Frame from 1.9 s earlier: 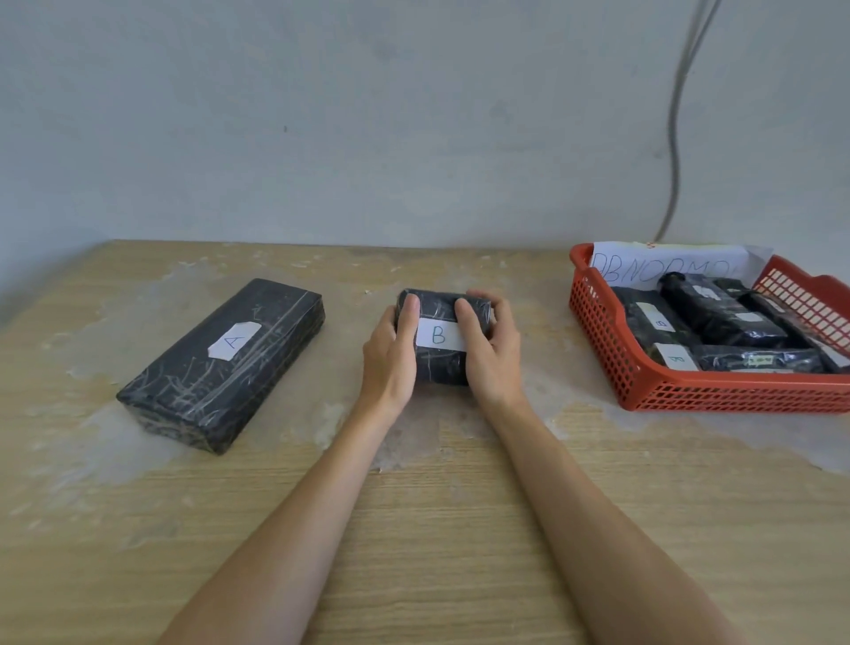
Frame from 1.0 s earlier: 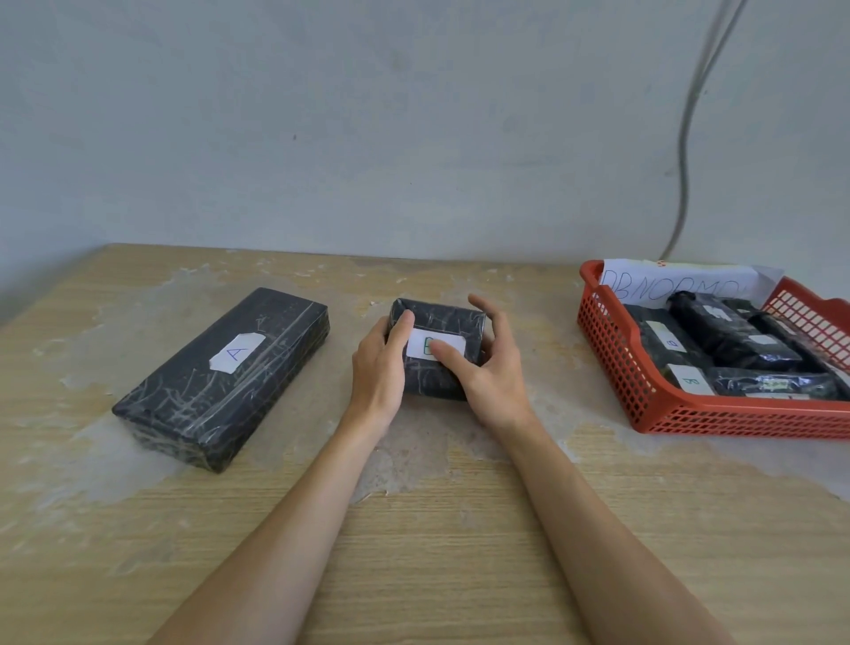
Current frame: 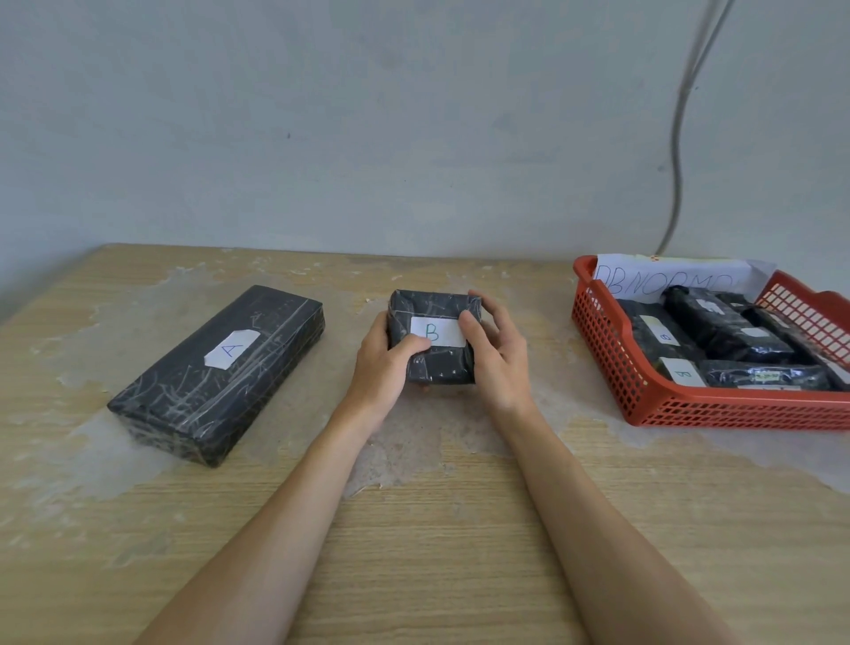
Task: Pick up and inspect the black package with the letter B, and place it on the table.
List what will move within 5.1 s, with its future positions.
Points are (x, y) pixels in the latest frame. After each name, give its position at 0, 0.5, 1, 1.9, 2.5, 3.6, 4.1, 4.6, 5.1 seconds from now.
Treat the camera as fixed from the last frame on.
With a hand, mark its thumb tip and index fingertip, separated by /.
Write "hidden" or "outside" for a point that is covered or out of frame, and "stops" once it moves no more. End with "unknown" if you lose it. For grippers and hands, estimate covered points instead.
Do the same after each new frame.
left hand: (427, 338)/(424, 318) (416, 310)/(416, 293) (432, 320)/(428, 316) (426, 310)/(421, 303) (415, 308)/(421, 310) (453, 338)/(397, 280) (425, 311)/(433, 315) (423, 314)/(436, 318) (417, 306)/(429, 308)
right hand: (463, 317)/(468, 293) (447, 323)/(461, 291) (477, 306)/(459, 301) (452, 313)/(455, 295) (439, 323)/(442, 325) (475, 310)/(465, 302) (469, 307)/(460, 300) (472, 302)/(453, 314) (454, 317)/(472, 297)

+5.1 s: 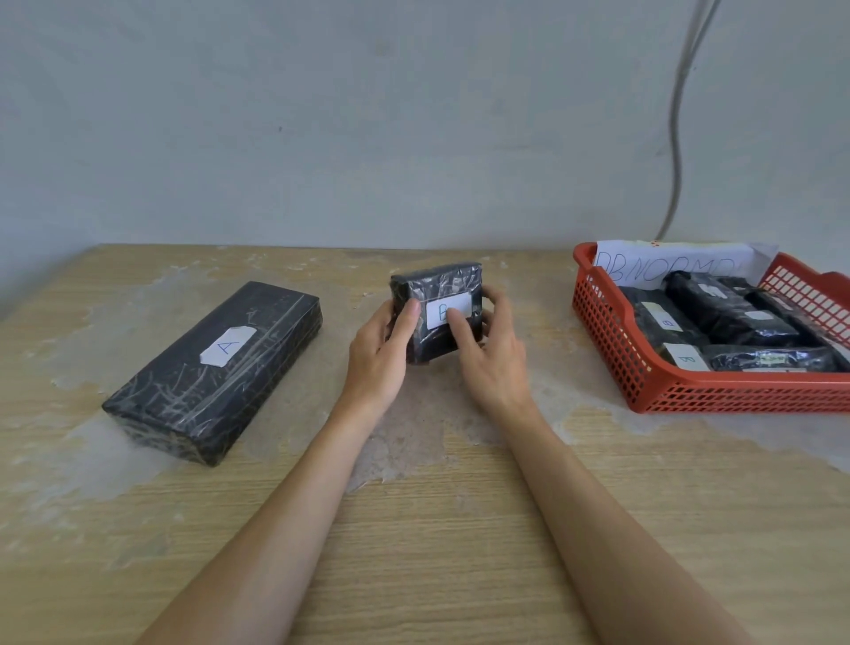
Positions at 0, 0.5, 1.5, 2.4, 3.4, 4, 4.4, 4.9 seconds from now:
small square black package labeled B: (437, 311) (435, 318) (433, 316) (434, 311) (441, 331) (421, 334) (444, 270) (439, 253)
left hand: (415, 297)/(427, 299) (403, 298)/(411, 282) (411, 310)/(416, 291) (425, 323)/(395, 293) (418, 314)/(427, 312) (384, 298)/(393, 301) (404, 340)/(382, 309) (409, 343)/(387, 315)
right hand: (453, 308)/(471, 287) (429, 324)/(440, 301) (432, 322)/(440, 298) (467, 333)/(472, 281) (463, 301)/(453, 316) (393, 397)/(417, 292) (422, 294)/(450, 265) (407, 266)/(443, 239)

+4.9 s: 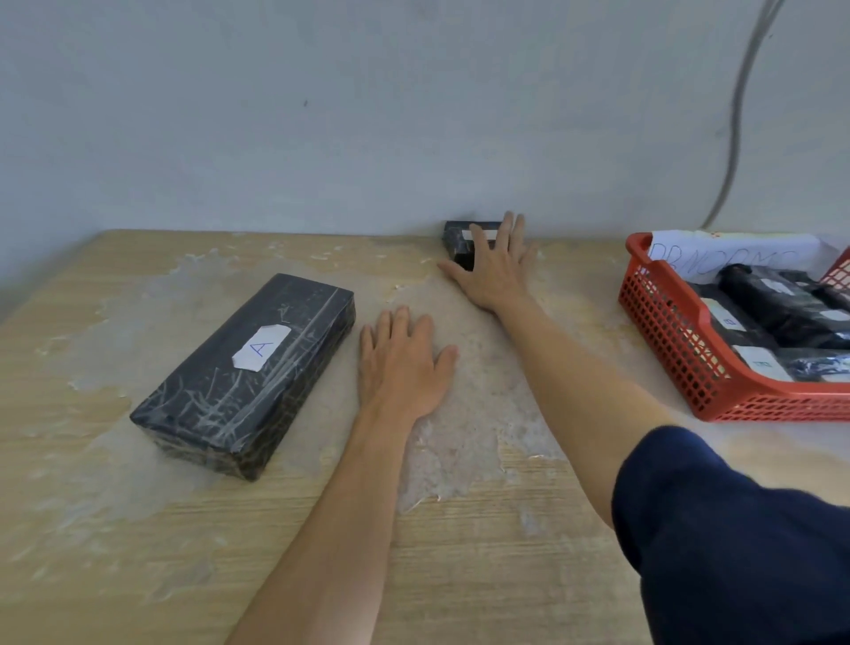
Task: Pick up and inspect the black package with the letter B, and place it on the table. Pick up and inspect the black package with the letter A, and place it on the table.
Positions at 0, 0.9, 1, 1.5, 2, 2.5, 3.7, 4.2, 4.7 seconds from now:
small square black package labeled B: (473, 242) (494, 253) stops
long black package labeled A: (248, 374) (350, 346) (411, 344) (475, 331) (487, 345) (484, 338) (489, 332) (502, 333) (510, 333)
left hand: (451, 342)/(424, 311) (403, 386)/(407, 272) (444, 391)/(475, 277) (410, 264)/(397, 282) (446, 304)/(400, 285) (463, 332)/(395, 279) (461, 347)/(386, 269) (402, 277)/(383, 268) (474, 307)/(427, 297)
right hand: (442, 257)/(477, 227) (484, 329)/(481, 312) (503, 317)/(504, 296) (540, 305)/(552, 267) (546, 297)/(560, 284) (490, 330)/(572, 270) (504, 333)/(554, 293) (543, 300)/(570, 279) (501, 326)/(592, 277)

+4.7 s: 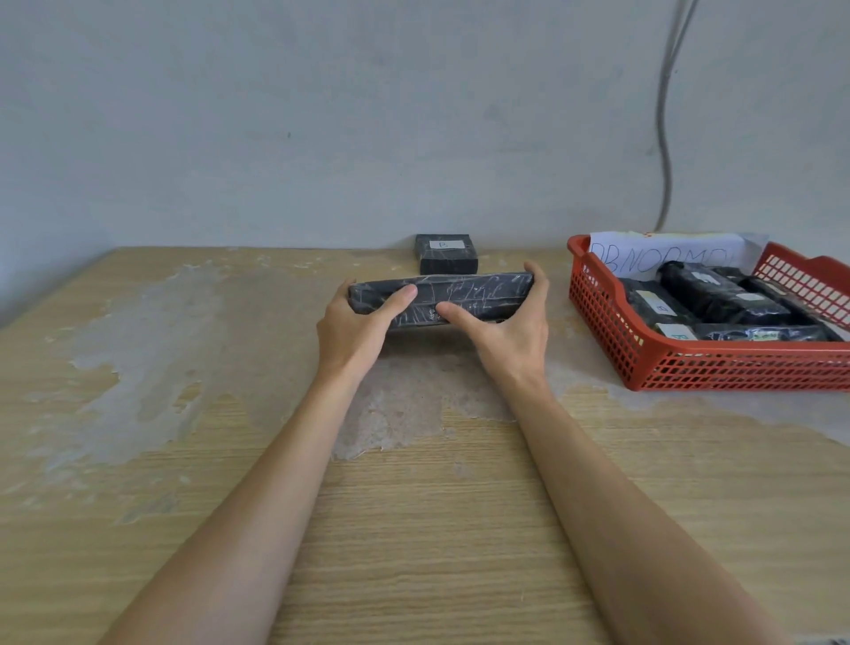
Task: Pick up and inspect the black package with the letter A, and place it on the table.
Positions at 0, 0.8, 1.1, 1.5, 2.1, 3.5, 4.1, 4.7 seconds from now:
left hand: (417, 286)/(382, 284) (421, 306)/(363, 268) (365, 270)/(332, 260) (398, 280)/(376, 271) (415, 285)/(367, 273) (401, 300)/(342, 271) (432, 325)/(354, 258) (413, 298)/(365, 250)
right hand: (438, 300)/(524, 264) (456, 293)/(521, 263) (502, 282)/(518, 267) (520, 273)/(520, 278) (447, 292)/(525, 268) (462, 306)/(498, 266) (442, 312)/(508, 268) (478, 275)/(513, 270)

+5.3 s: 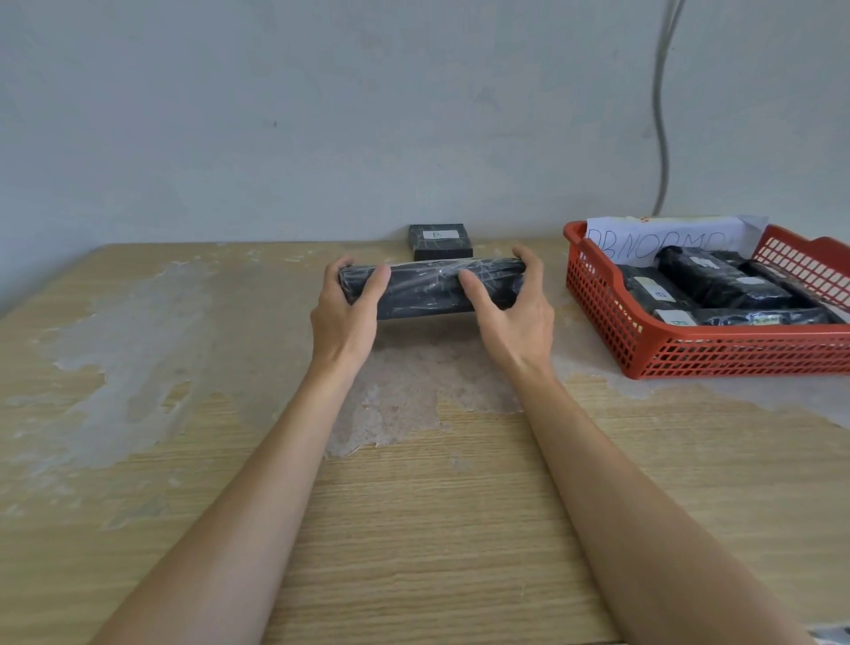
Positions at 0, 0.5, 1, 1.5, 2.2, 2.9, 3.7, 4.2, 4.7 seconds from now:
long black package labeled A: (432, 287) (434, 283) (426, 281) (439, 274) (441, 266) (424, 276) (419, 277) (420, 275) (420, 257)
left hand: (386, 264)/(358, 254) (357, 280)/(356, 257) (385, 290)/(350, 256) (398, 277)/(364, 258) (423, 258)/(405, 222) (405, 268)/(397, 252) (409, 269)/(394, 247) (436, 316)/(395, 242) (365, 245)/(363, 259)
right hand: (460, 272)/(515, 248) (500, 262)/(517, 250) (501, 264)/(510, 250) (521, 246)/(517, 259) (420, 289)/(472, 233) (440, 262)/(448, 248) (429, 276)/(448, 246) (467, 265)/(459, 238) (477, 265)/(492, 263)

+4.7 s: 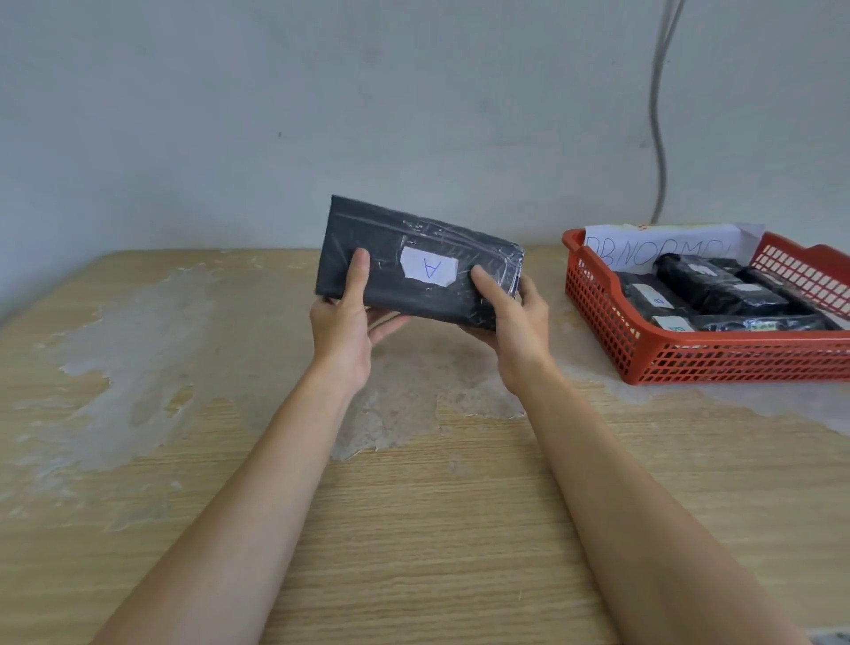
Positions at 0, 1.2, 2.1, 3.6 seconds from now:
long black package labeled A: (420, 263) (406, 271) (429, 279) (348, 249)
left hand: (365, 252)/(364, 266) (383, 257)/(375, 259) (409, 277)/(395, 271) (355, 272)/(364, 220)
right hand: (475, 271)/(491, 270) (424, 279)/(432, 252) (474, 278)/(454, 253) (408, 298)/(435, 274)

